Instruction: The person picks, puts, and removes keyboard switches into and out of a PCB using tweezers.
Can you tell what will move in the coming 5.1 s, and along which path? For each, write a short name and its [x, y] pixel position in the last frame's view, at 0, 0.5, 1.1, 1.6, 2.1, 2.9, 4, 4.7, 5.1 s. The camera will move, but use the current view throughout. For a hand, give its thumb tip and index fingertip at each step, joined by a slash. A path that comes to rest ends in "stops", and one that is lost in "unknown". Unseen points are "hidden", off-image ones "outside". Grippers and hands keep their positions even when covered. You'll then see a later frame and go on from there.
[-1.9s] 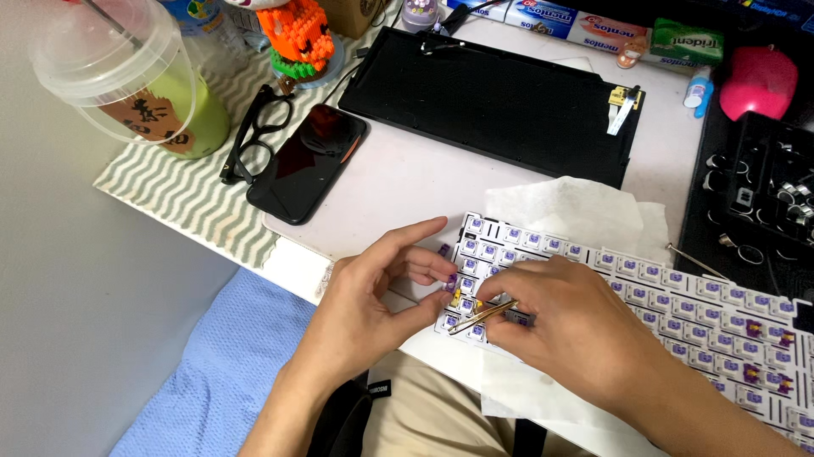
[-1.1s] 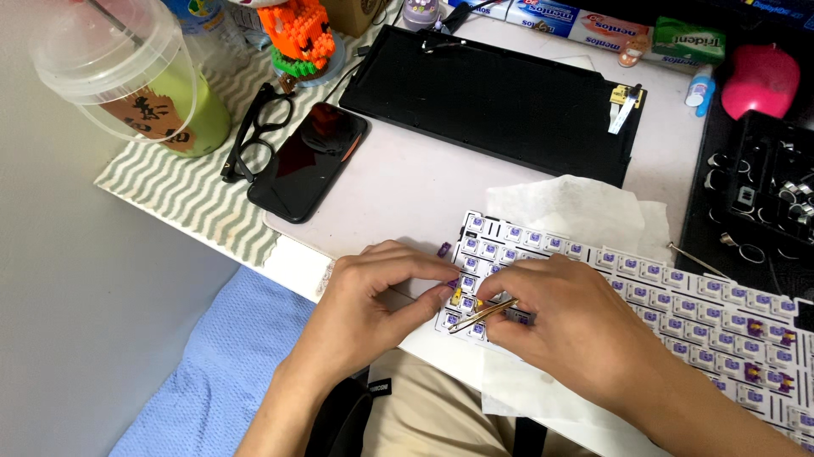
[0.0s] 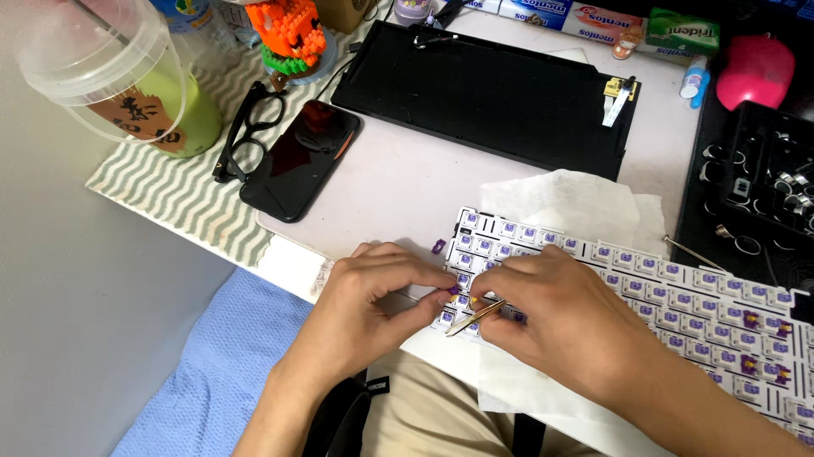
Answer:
left hand: [455, 302]/[457, 290] [448, 302]/[462, 288] [454, 305]/[461, 285] [459, 303]/[465, 285] [462, 305]/[467, 288] [460, 305]/[462, 291] [442, 309]/[446, 319] [438, 304]/[427, 321] [446, 305]/[439, 320]
right hand: [484, 316]/[477, 307] [479, 318]/[478, 306] [478, 312]/[480, 300] [479, 310]/[482, 307] [477, 310]/[482, 306] [475, 316]/[479, 307] [477, 313]/[478, 307] [483, 314]/[480, 312] [484, 309]/[495, 319]

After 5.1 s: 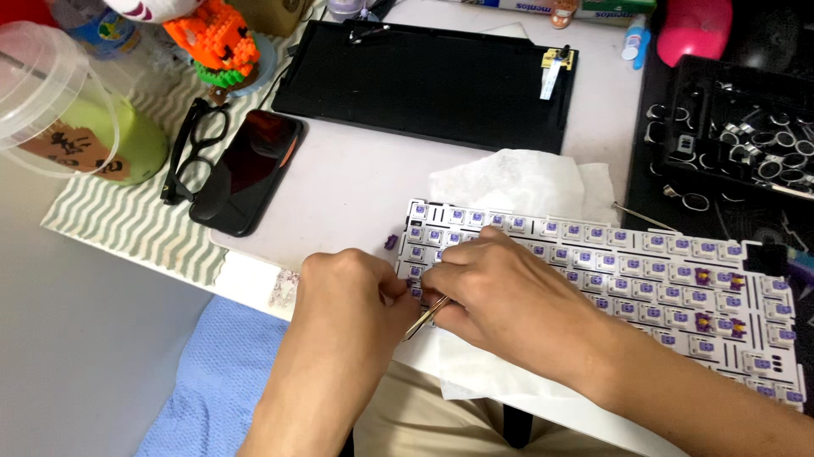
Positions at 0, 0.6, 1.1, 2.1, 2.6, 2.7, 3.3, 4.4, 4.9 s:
left hand: [398, 300]/[391, 315] [396, 295]/[413, 287] [398, 297]/[409, 288] [397, 305]/[409, 293] [397, 298]/[389, 314] [390, 297]/[391, 317] [391, 295]/[370, 311] [399, 298]/[411, 302] [394, 298]/[403, 294]
right hand: [433, 299]/[445, 308] [437, 302]/[444, 311] [433, 301]/[435, 305] [437, 300]/[447, 313] [435, 304]/[445, 313] [438, 301]/[448, 316] [434, 304]/[450, 316] [427, 299]/[432, 305] [425, 301]/[424, 299]

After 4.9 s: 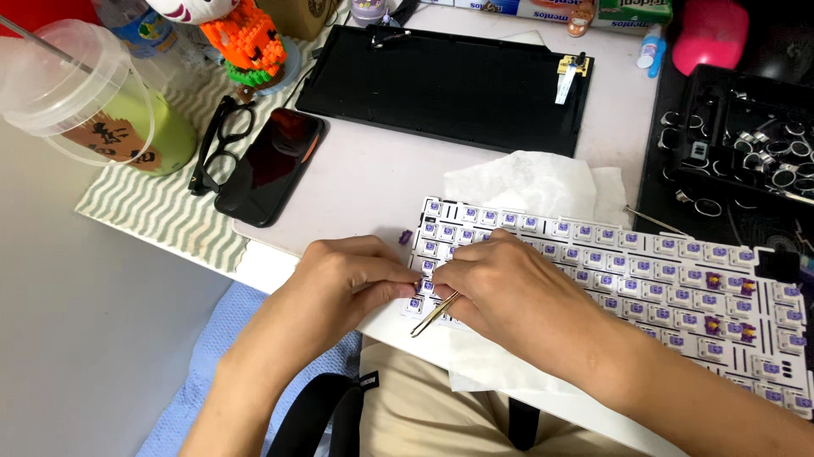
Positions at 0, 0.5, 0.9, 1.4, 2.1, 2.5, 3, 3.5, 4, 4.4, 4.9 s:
purple stabilizer housing: [417, 287] [418, 286] [419, 285] [413, 284] [414, 281] [415, 281] [414, 279] [378, 258] [382, 277] [393, 279] [401, 270]
left hand: [412, 289]/[421, 285] [398, 304]/[411, 308] [412, 294]/[423, 286] [407, 293]/[413, 286] [404, 297]/[407, 279] [412, 294]/[416, 275] [409, 288]/[412, 282] [380, 273]/[374, 261] [393, 294]/[392, 271] [410, 291]/[402, 280] [417, 282]/[412, 265]

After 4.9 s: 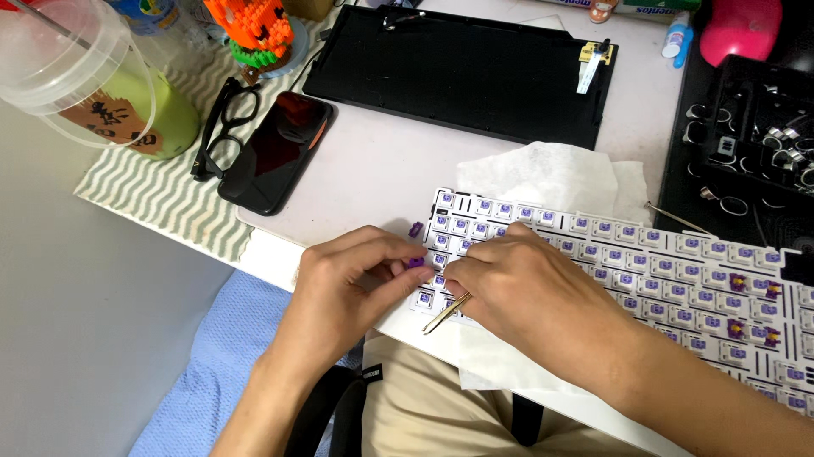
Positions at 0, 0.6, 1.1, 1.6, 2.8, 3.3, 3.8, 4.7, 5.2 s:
purple stabilizer housing: [415, 263] [409, 270] [413, 261] [407, 251] [427, 268] [431, 270] [433, 274] stops
left hand: [431, 276]/[426, 259] [423, 289]/[416, 267] [420, 275]/[426, 253] [406, 269]/[419, 237] [417, 269]/[430, 262] [423, 270]/[432, 266] [427, 282]/[435, 278] stops

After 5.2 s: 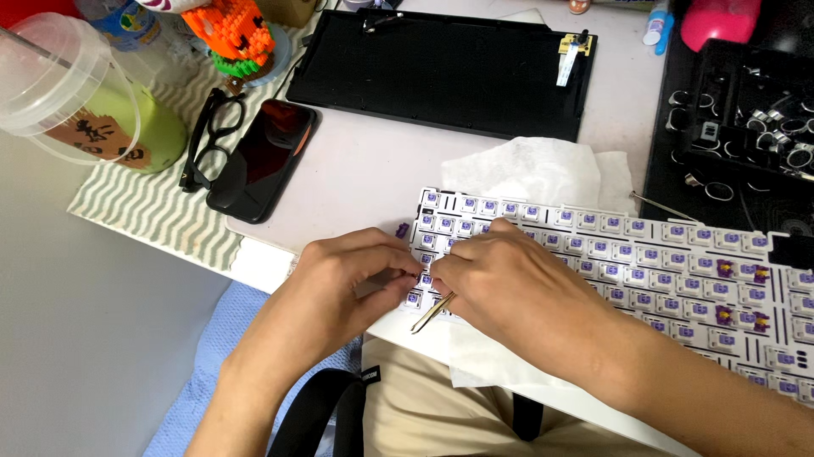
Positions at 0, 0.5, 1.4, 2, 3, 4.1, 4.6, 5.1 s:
left hand: [418, 285]/[419, 274] [412, 284]/[423, 283] [414, 286]/[421, 274] [408, 291]/[414, 279] [398, 294]/[414, 281] [393, 286]/[397, 288] [403, 286]/[409, 276] [397, 285]/[402, 278]
right hand: [437, 285]/[457, 297] [442, 283]/[458, 299] [450, 285]/[452, 296] [443, 294]/[444, 290] [441, 291]/[445, 288] [442, 290]/[450, 292] [441, 289]/[445, 289] [443, 289]/[444, 287]

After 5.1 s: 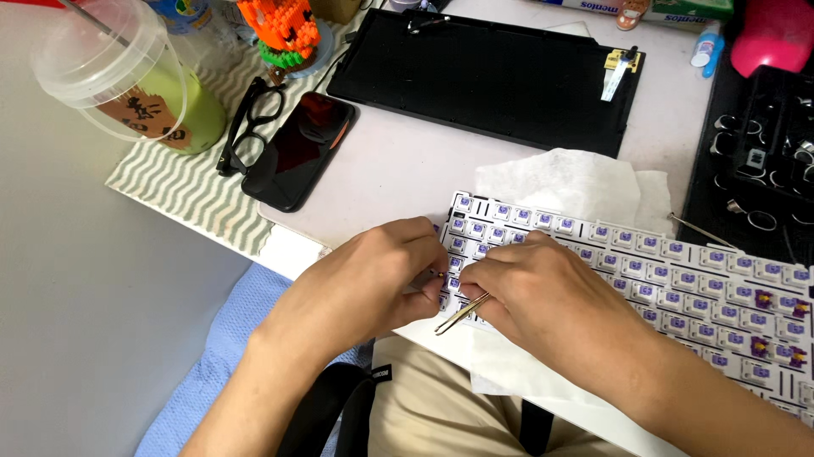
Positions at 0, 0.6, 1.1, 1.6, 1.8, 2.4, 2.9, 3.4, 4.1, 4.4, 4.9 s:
metal tweezers: [463, 312] [464, 311] [478, 294] [561, 248] [646, 226] [536, 259] [538, 271] [526, 280] [539, 271] [533, 274] [483, 312]
purple stabilizer housing: [443, 277] [441, 279] [441, 279] [441, 279] [441, 279] [440, 279] [437, 277] [439, 277] [403, 246] [424, 260] [446, 277]
left hand: [426, 284]/[431, 278] [426, 290]/[443, 268] [384, 270]/[396, 254] [327, 253]/[273, 305] [289, 240]/[284, 305] [424, 289]/[436, 268] [423, 282]/[433, 270] [426, 281]/[432, 268] [392, 256]/[396, 236] [411, 272]/[422, 231] [437, 290]/[436, 234]
right hand: [470, 293]/[470, 292] [466, 295]/[466, 288] [489, 294]/[463, 273] [562, 242]/[544, 241] [617, 233]/[606, 222] [539, 251]/[510, 258] [533, 272]/[516, 270] [514, 282]/[503, 282] [530, 267]/[516, 275] [528, 263]/[504, 287] [466, 312]/[442, 279]

